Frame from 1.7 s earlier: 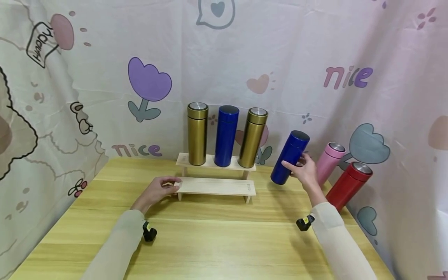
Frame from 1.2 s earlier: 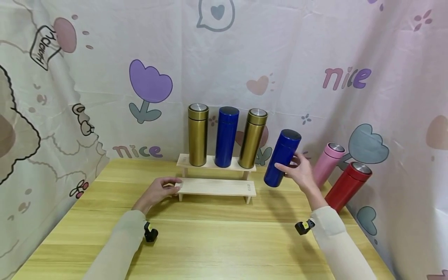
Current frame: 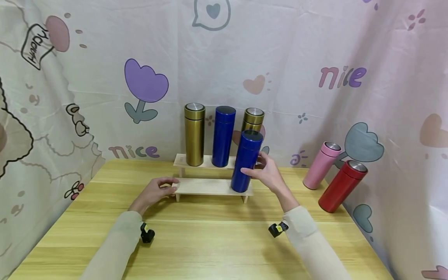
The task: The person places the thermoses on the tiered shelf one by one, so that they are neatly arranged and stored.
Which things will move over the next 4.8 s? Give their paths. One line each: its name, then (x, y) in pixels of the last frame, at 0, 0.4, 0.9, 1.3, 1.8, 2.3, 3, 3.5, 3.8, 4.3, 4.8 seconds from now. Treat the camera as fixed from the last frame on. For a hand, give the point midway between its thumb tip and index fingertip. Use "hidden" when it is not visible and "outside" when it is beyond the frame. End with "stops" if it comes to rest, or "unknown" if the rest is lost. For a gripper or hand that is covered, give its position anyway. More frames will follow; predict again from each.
blue thermos: (246, 161) (228, 162) (212, 162) (205, 162) (199, 161) (193, 161) stops
right hand: (243, 160) (224, 163) (208, 162) (200, 161) (194, 160) (189, 159) (187, 161) (186, 162) (190, 162) (224, 161) (264, 158)

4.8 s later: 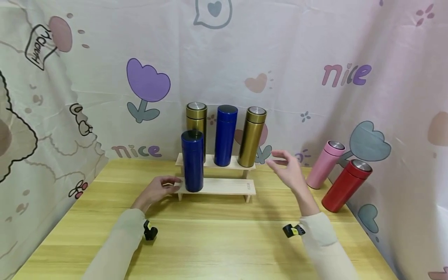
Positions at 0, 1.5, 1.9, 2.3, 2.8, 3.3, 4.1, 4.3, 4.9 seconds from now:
red thermos: (346, 186) (346, 186) (346, 186) (346, 186) (346, 186) (339, 185) (327, 179) (323, 177) (312, 174)
right hand: (266, 157) (365, 168) (354, 184) (342, 193) (342, 191) (337, 188) (324, 182) (320, 180) (310, 176)

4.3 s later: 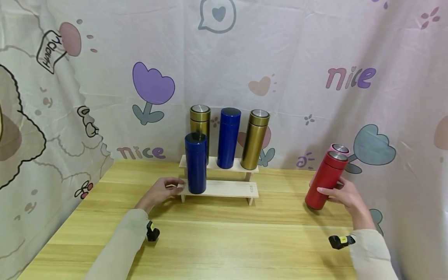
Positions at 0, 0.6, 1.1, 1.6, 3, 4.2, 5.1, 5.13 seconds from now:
red thermos: (326, 180) (316, 177) (308, 175) (298, 173) (271, 168) (243, 164) (229, 164) (229, 164)
right hand: (323, 183) (313, 179) (304, 177) (296, 175) (267, 170) (239, 168) (223, 168) (223, 168)

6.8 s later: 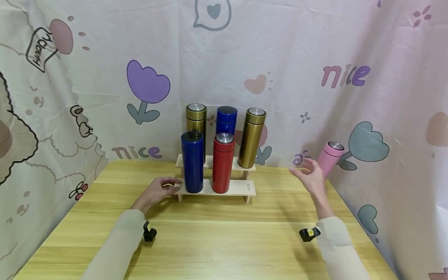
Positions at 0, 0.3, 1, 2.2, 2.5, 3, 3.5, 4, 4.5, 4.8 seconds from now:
pink thermos: (327, 163) (327, 163) (325, 165) (311, 155) (306, 153) (289, 154) (274, 156) (262, 158) (253, 160) (252, 163)
right hand: (295, 164) (323, 172) (321, 179) unknown

